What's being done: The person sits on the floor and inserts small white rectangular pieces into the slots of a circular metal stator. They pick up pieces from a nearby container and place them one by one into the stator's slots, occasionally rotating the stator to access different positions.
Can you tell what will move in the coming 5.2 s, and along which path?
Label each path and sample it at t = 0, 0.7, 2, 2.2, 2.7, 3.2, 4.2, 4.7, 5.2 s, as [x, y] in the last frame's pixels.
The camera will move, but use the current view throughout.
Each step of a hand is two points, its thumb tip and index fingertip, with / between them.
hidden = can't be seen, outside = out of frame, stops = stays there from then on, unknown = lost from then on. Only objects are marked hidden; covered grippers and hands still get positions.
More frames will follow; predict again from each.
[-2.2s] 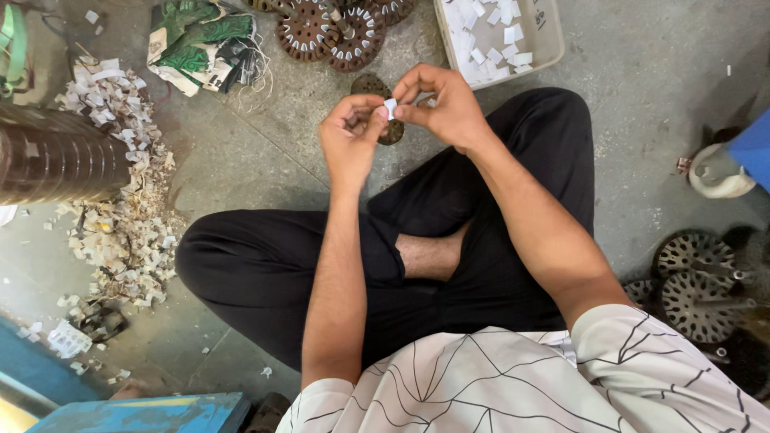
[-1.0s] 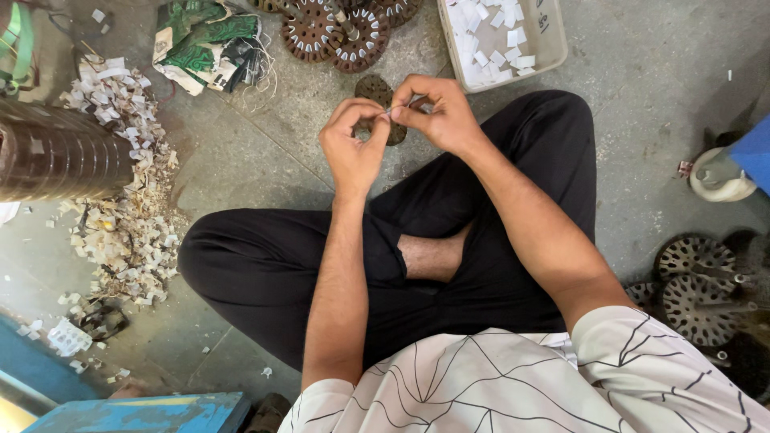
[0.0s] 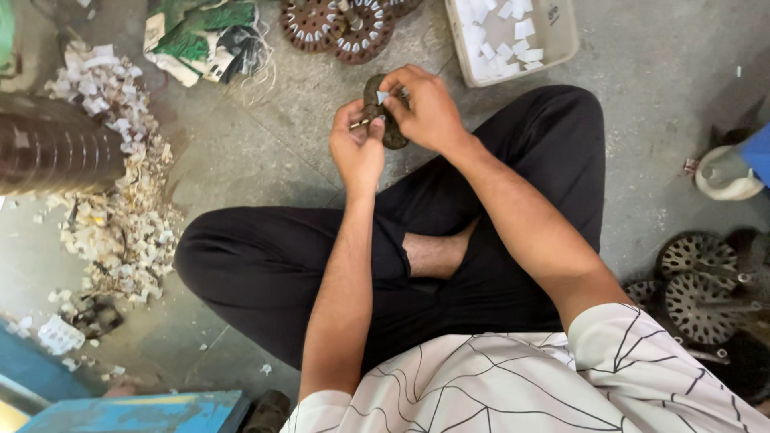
round slotted metal stator with shaft: [385, 112] [384, 118] [389, 133] [389, 133] [389, 133] [389, 133] [388, 130] [384, 117] [389, 120]
small white insulation piece: hidden hidden hidden hidden [381, 118] [389, 94] [401, 89] [380, 112] [384, 116]
left hand: [379, 116]/[366, 97] [364, 117]/[364, 109] [411, 119]/[413, 107] [411, 119]/[413, 110] [375, 103]/[378, 92] [385, 99]/[386, 96] [376, 118]/[368, 99] [369, 105]/[373, 114] [366, 106]/[367, 107]
right hand: [390, 102]/[386, 87] [384, 118]/[382, 106] [418, 60]/[379, 88] [418, 61]/[378, 90] [389, 118]/[384, 107] [397, 97]/[399, 91] [408, 93]/[405, 80] [389, 114]/[385, 107] [396, 124]/[391, 100]

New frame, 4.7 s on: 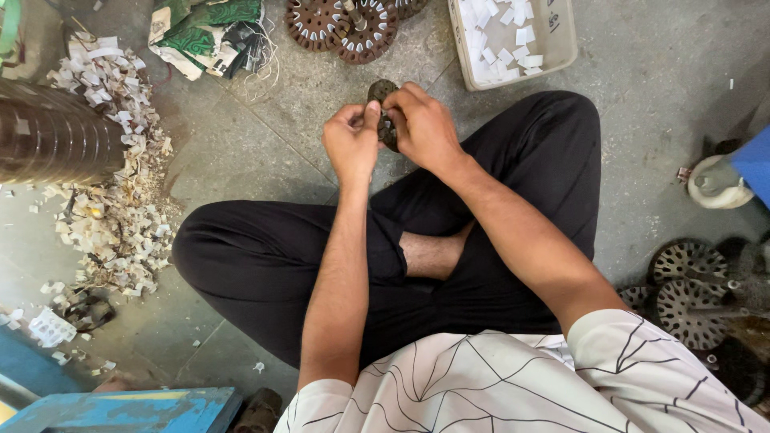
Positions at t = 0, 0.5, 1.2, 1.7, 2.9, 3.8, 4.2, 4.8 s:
left hand: [373, 103]/[376, 113] [370, 105]/[371, 105] [407, 119]/[407, 102] [420, 121]/[419, 110] [381, 98]/[384, 91] [390, 116]/[387, 112] [377, 100]/[375, 105] [369, 117]/[370, 106]
right hand: [393, 113]/[389, 106] [399, 124]/[395, 99] [431, 62]/[388, 84] [432, 59]/[388, 85] [397, 98]/[399, 93] [395, 114]/[394, 104] [395, 105]/[390, 93] [393, 119]/[387, 100]

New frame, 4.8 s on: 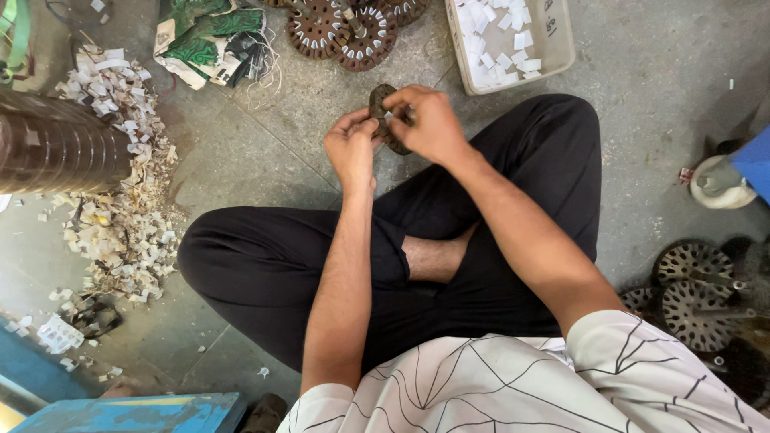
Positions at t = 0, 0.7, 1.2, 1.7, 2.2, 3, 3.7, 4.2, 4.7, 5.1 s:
small white insulation piece: hidden hidden hidden [383, 98] [389, 98] [399, 106] [400, 99] [391, 122] [392, 122] hidden
left hand: [371, 120]/[371, 109] [377, 129]/[374, 110] [419, 127]/[418, 112] [385, 110]/[371, 85] [382, 104]/[381, 100] [396, 110]/[394, 105] [378, 110]/[369, 88] [381, 122]/[373, 106] [384, 127]/[377, 111] [375, 130]/[374, 113]
right hand: [394, 123]/[387, 104] [397, 123]/[392, 115] [432, 62]/[386, 82] [397, 112]/[397, 96] [396, 107]/[399, 99] [403, 104]/[408, 102] [409, 106]/[407, 90] [398, 119]/[394, 110] [403, 126]/[404, 117] [399, 127]/[398, 118]

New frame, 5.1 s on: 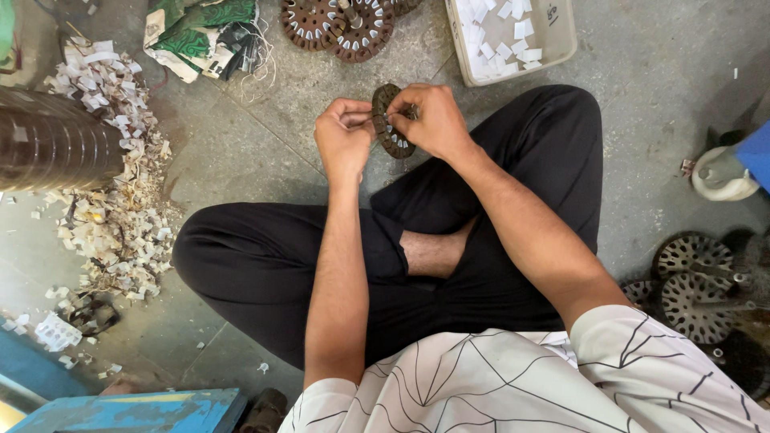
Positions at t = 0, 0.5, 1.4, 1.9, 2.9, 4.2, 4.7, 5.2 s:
small white insulation piece: hidden hidden [379, 111] [388, 95] [378, 96] [386, 94] [384, 106] hidden
bunch of small white insulation pieces: hidden [420, 118] [420, 105] [421, 97] hidden hidden hidden hidden
left hand: [370, 124]/[368, 107] [402, 116]/[403, 103] [372, 96]/[380, 94] [383, 100]/[379, 97] [376, 98]/[381, 97] [383, 104]/[381, 96] [374, 104]/[365, 94] [370, 109]/[366, 104]
right hand: [394, 121]/[394, 112] [430, 55]/[387, 82] [390, 117]/[385, 102] [397, 96]/[399, 91] [390, 102]/[392, 96] [395, 96]/[391, 85] [390, 111]/[386, 99] [388, 114]/[383, 99]

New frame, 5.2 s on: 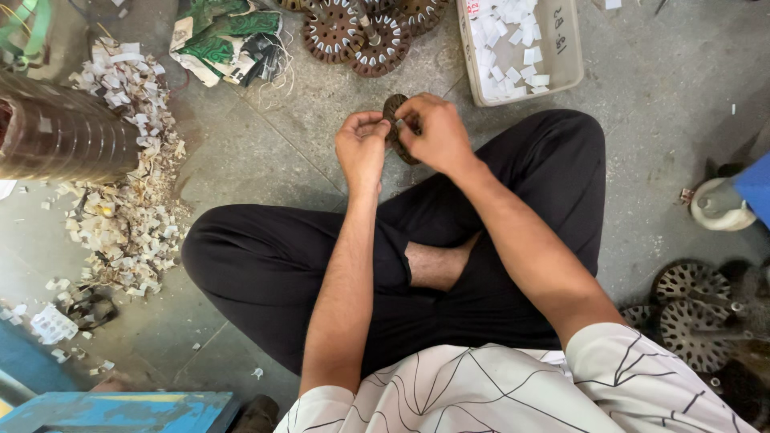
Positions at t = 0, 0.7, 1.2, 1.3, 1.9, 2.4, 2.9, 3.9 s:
small white insulation piece: hidden hidden hidden [430, 124] [400, 113] [409, 112] [398, 123] hidden
left hand: [385, 121]/[381, 116] [389, 126]/[391, 110] [428, 129]/[422, 123] [422, 124]/[418, 121] [392, 110]/[395, 104] [405, 114]/[405, 108] [397, 122]/[390, 126] [382, 118]/[392, 117]
right hand: [403, 127]/[399, 112] [442, 77]/[407, 93] [439, 76]/[405, 105] [434, 80]/[410, 110] [409, 114]/[414, 108] [415, 112]/[418, 108] [407, 124]/[403, 106] [408, 119]/[405, 112]

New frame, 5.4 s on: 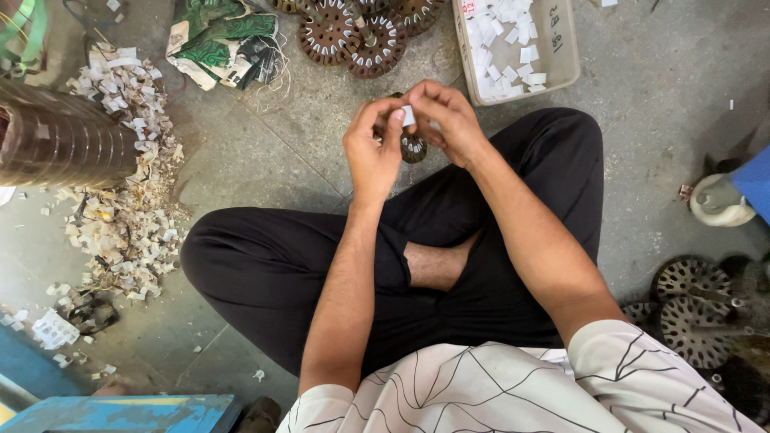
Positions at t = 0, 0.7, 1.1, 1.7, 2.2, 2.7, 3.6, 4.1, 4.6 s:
round slotted metal stator with shaft: [407, 129] [407, 129] [407, 129] [407, 129] [407, 129] [404, 124] [406, 125] [429, 114] [429, 114]
left hand: [401, 111]/[399, 103] [401, 113]/[401, 101] [396, 108]/[395, 102] [399, 118]/[398, 115] [398, 119]/[390, 102] [391, 122]/[387, 116] [385, 121]/[381, 114] [547, 353]/[569, 321] unknown
right hand: [415, 93]/[406, 104] [417, 101]/[414, 102] [423, 95]/[422, 97] [407, 114]/[410, 113] [408, 107]/[408, 97] [406, 113]/[403, 106] [439, 103]/[442, 87] [473, 102]/[483, 83] [439, 99]/[445, 82]

